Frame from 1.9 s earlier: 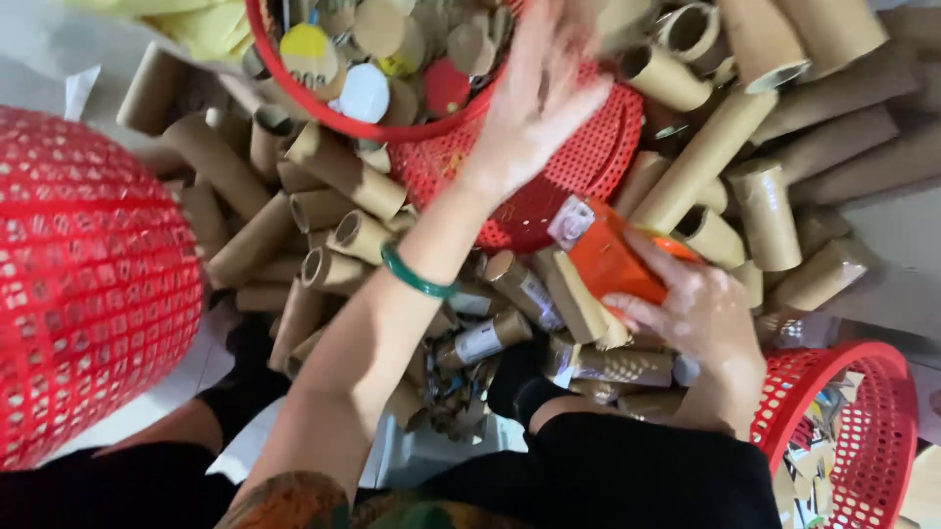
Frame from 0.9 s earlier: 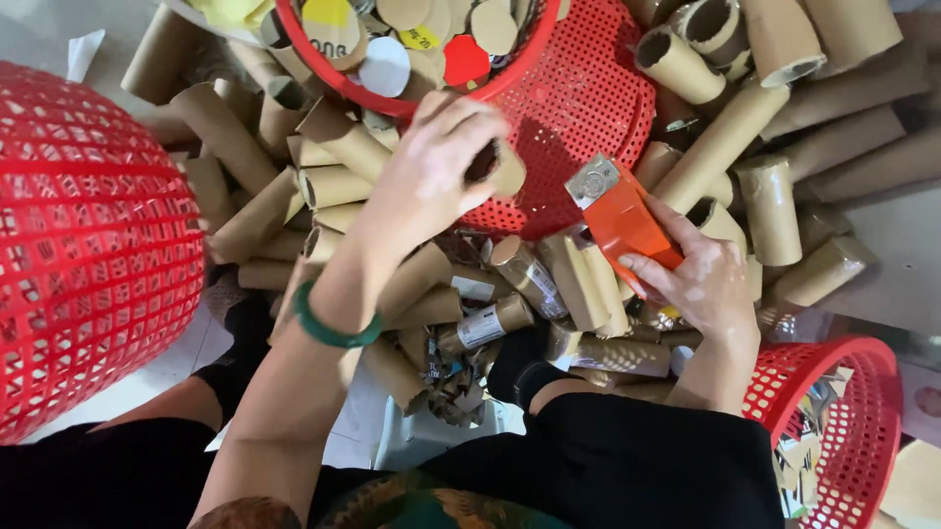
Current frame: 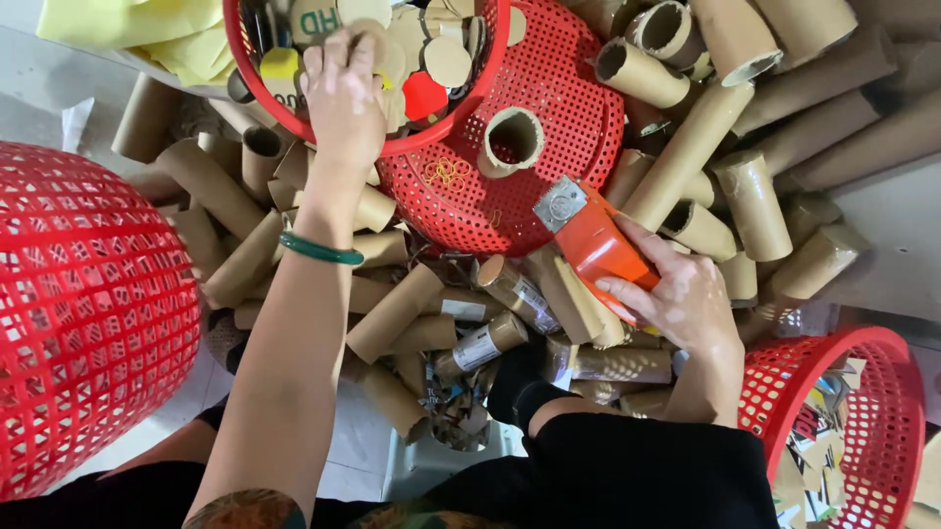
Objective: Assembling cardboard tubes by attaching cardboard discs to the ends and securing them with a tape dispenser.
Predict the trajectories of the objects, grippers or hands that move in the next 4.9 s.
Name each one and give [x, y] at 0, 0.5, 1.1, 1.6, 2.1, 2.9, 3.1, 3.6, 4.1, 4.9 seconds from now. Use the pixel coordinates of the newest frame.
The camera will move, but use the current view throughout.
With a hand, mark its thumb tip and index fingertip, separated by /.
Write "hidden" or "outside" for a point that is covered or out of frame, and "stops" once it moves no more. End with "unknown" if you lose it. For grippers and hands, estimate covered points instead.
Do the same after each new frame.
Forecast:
orange tape dispenser: [594, 242] [595, 241] [597, 239] [596, 243] [599, 249] [607, 233] [580, 219] [578, 222] [605, 224] [638, 262]
plain brown cardboard disc: [378, 59] [482, 104] [509, 138] [512, 137] [514, 147] [514, 147] [514, 147] [511, 146] [508, 134] [514, 135]
left hand: [373, 82]/[368, 38] [481, 144]/[443, 31] [501, 175]/[506, 62] [506, 175]/[511, 57] [522, 167]/[507, 87] [476, 121]/[472, 124] [470, 131]/[471, 128] [546, 160]/[496, 112] [506, 173]/[493, 87] [424, 95]/[428, 87]
right hand: [597, 283]/[623, 217] [599, 285]/[628, 219] [603, 287]/[631, 220] [610, 299]/[633, 225] [619, 302]/[640, 229] [621, 268]/[631, 216] [592, 249]/[606, 198] [572, 255]/[589, 197] [607, 262]/[637, 197] [672, 318]/[661, 233]

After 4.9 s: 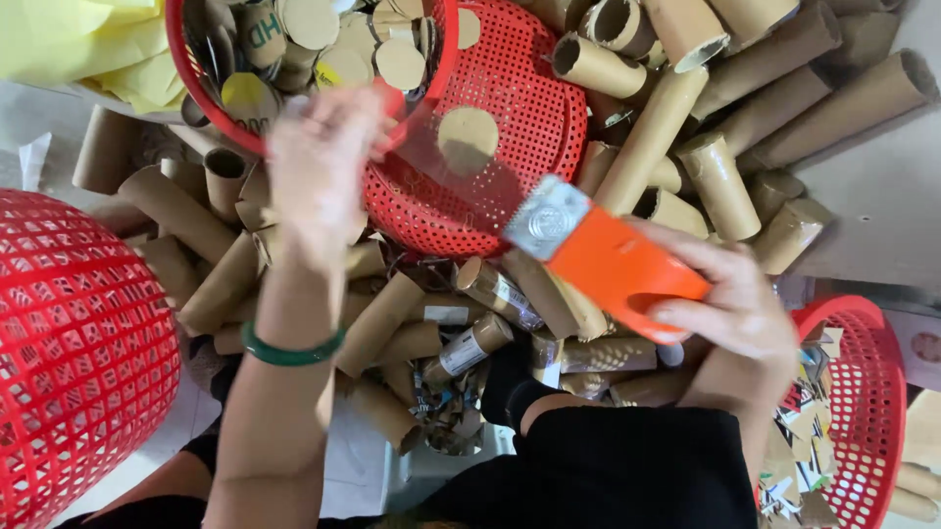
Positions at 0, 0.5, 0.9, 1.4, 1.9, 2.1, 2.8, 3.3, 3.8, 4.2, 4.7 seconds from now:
orange tape dispenser: [609, 260] [561, 220] [560, 234] [569, 236] [558, 250] [556, 246] [542, 256] [549, 254] [552, 254] [553, 259] [559, 258]
short cardboard tube: [466, 145] [466, 145] [484, 171] [489, 146] [486, 97] hidden hidden hidden hidden hidden hidden
plain brown cardboard disc: [468, 135] [468, 135] [485, 163] [491, 135] [485, 30] hidden hidden hidden hidden hidden hidden
short cardboard tube: [300, 207] [300, 207] [300, 207] [300, 207] [300, 207] [300, 207] [321, 217] [450, 145] [461, 160] stops
white cardboard disc: [293, 128] [293, 128] [293, 128] [293, 128] [293, 128] [293, 128] [293, 128] [293, 128] [293, 128] [293, 128] [317, 121]
left hand: [388, 112]/[390, 105] [432, 151]/[435, 114] [520, 166]/[496, 136] [524, 150]/[472, 112] [514, 165]/[465, 111] [501, 110]/[429, 18] [317, 204]/[285, 208] [475, 162]/[422, 107] [480, 192]/[421, 96] [319, 123]/[285, 75] [338, 143]/[302, 94]
right hand: [645, 313]/[628, 230] [574, 247]/[580, 194] [563, 260]/[569, 208] [549, 276]/[569, 215] [556, 290]/[571, 222] [554, 288]/[565, 219] [547, 295]/[557, 228] [549, 294]/[565, 227] [552, 298]/[564, 230] [554, 302]/[567, 233] [560, 302]/[576, 232]

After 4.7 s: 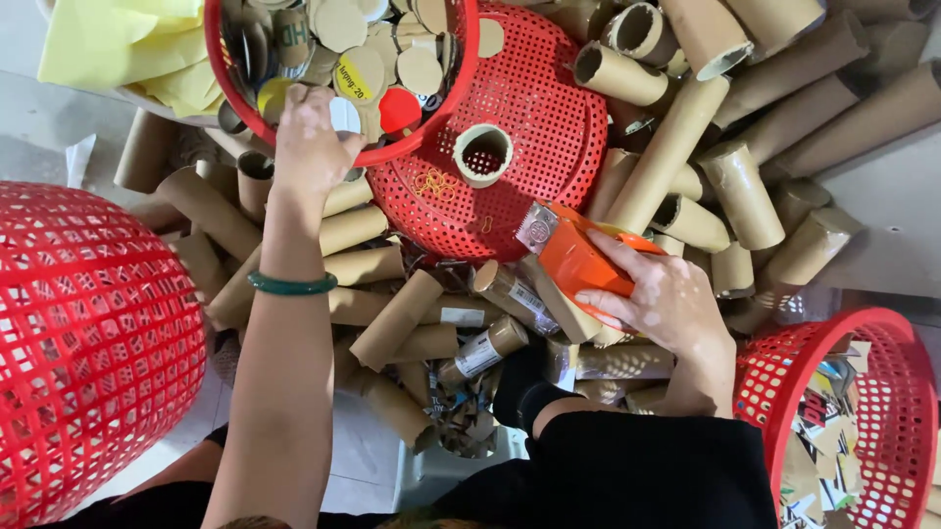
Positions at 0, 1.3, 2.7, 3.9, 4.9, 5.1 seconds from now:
orange tape dispenser: [578, 256] [582, 264] [604, 199] [566, 278] [592, 224] [575, 223]
white cardboard disc: [343, 116] [480, 144] [495, 154] [498, 161] stops
left hand: [363, 140]/[329, 92] [493, 195]/[509, 192] [519, 166]/[472, 118] [481, 206]/[493, 208] [466, 136]/[465, 135] [464, 146]/[439, 129]
right hand: [579, 300]/[597, 230] [617, 314]/[617, 238] [558, 255]/[581, 182] [601, 322]/[592, 250] [605, 261]/[618, 206] [589, 260]/[600, 205]

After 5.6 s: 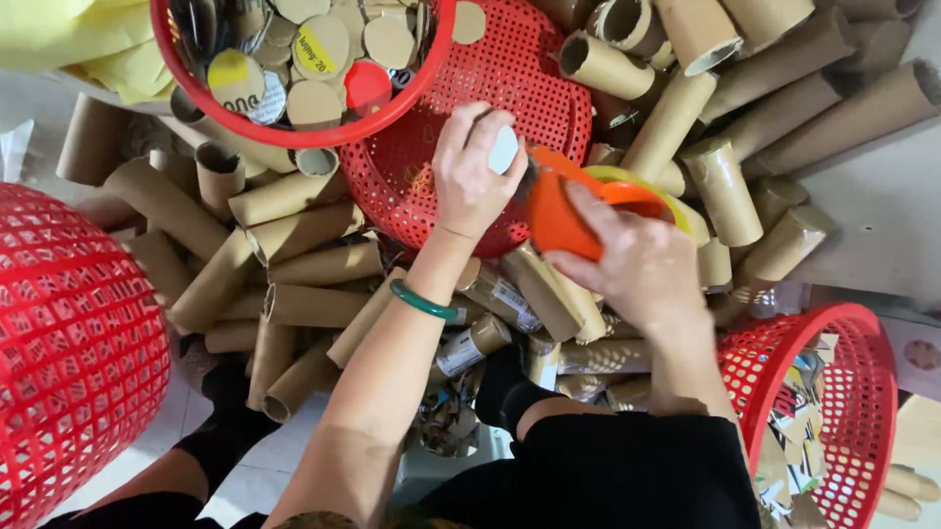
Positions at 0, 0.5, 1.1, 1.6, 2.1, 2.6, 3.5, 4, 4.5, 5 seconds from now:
orange tape dispenser: [584, 209] [565, 232] [559, 242] [561, 243] [546, 242] [546, 240] [560, 242] stops
short cardboard tube: [491, 159] [490, 142] [486, 107] hidden hidden hidden hidden hidden hidden hidden
white cardboard disc: [498, 148] [493, 126] [493, 35] hidden hidden hidden hidden hidden hidden hidden
short cardboard tube: [318, 163] [318, 163] [318, 163] [318, 163] [330, 165] [323, 168] [443, 135] stops
cardboard disc with yellow label: [321, 47] [321, 47] [321, 47] [321, 47] [321, 47] [321, 47] [321, 47] [341, 37] [445, 126] [436, 122]
left hand: [518, 138]/[506, 114] [512, 146]/[463, 110] [500, 169]/[467, 126] [473, 80]/[442, 18] [347, 186]/[333, 159] [363, 198]/[312, 176] [475, 169]/[400, 98] [364, 68]/[319, 2] [468, 172]/[436, 96] [422, 99]/[417, 92]
right hand: [549, 266]/[562, 197] [550, 275]/[568, 212] [558, 287]/[573, 216] [560, 287]/[572, 215] [551, 285]/[563, 213] [552, 278]/[565, 206] [561, 283]/[575, 211] [563, 285]/[582, 213] stops

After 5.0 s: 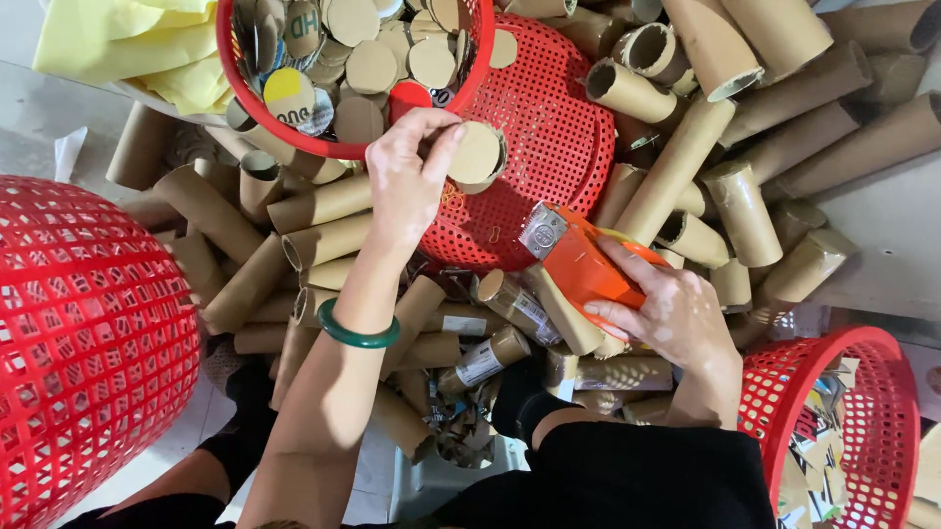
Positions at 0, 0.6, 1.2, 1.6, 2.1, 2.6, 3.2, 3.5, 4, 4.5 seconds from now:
orange tape dispenser: [584, 266] [590, 276] [633, 273] [575, 225] [584, 225] [574, 228] [608, 218] [624, 255] [586, 294] [716, 252]
short cardboard tube: [479, 162] [479, 162] [479, 162] [479, 162] [497, 171] [477, 182] [494, 177] [502, 184] [530, 189] [578, 177]
cardboard disc with yellow label: [470, 151] [480, 157] [489, 165] [489, 165] [507, 169] [480, 173] [500, 168] [513, 179] [566, 185] [640, 182]
left hand: [457, 129]/[453, 122] [460, 133]/[453, 120] [402, 105]/[411, 104] [443, 161]/[452, 135] [477, 166]/[473, 138] [516, 181]/[466, 144] [504, 201]/[482, 148] [499, 214]/[476, 150] [498, 231]/[508, 227] [590, 221]/[602, 160]
right hand: [584, 311]/[608, 241] [611, 324]/[621, 252] [661, 313]/[651, 242] [589, 250]/[593, 200] [601, 255]/[602, 204] [554, 277]/[577, 205] [599, 264]/[631, 199] [641, 297]/[658, 231] [623, 342]/[611, 267] [738, 301]/[750, 242]

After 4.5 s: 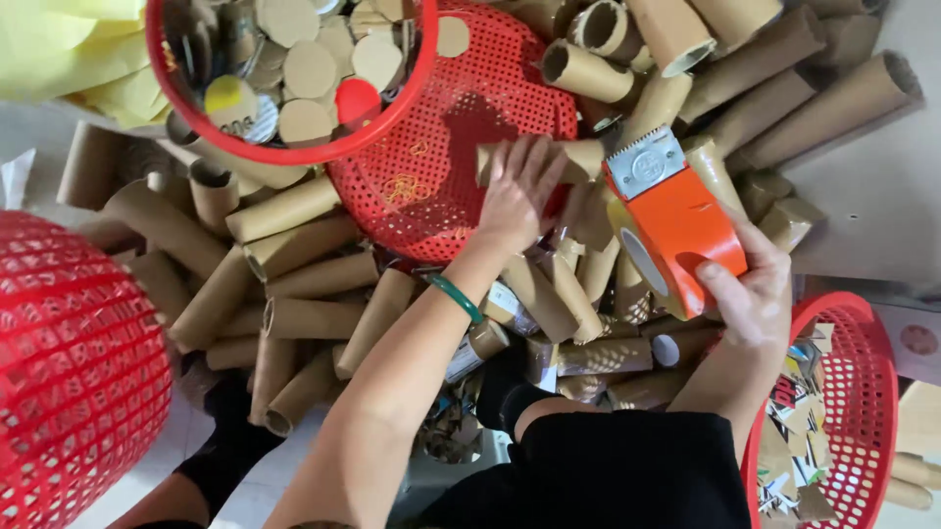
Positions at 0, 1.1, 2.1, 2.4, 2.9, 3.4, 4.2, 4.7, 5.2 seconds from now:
orange tape dispenser: [673, 223] [593, 265] [539, 296] [559, 287] [552, 303] [626, 305] [590, 234] [574, 256] [596, 262]
short cardboard tube: [538, 162] [429, 194] [439, 199] [467, 204] [470, 205] [470, 205] [490, 201] [478, 157] hidden
cardboard disc with yellow label: [597, 160] [429, 187] [440, 185] [470, 194] [472, 197] [472, 197] [494, 195] [488, 126] hidden
left hand: [554, 204]/[559, 142] [453, 232]/[395, 178] [479, 203]/[404, 166] [485, 217]/[451, 163] [428, 247]/[409, 226] [385, 161]/[389, 158] [515, 185]/[506, 165] [498, 190]/[447, 150] [517, 59]/[480, 17]
right hand: [697, 269]/[705, 211] [623, 308]/[620, 241] [575, 335]/[558, 270] [593, 331]/[580, 263] [589, 347]/[573, 277] [655, 346]/[642, 276] [544, 293]/[559, 220] [564, 300]/[583, 231] [593, 312]/[610, 232]

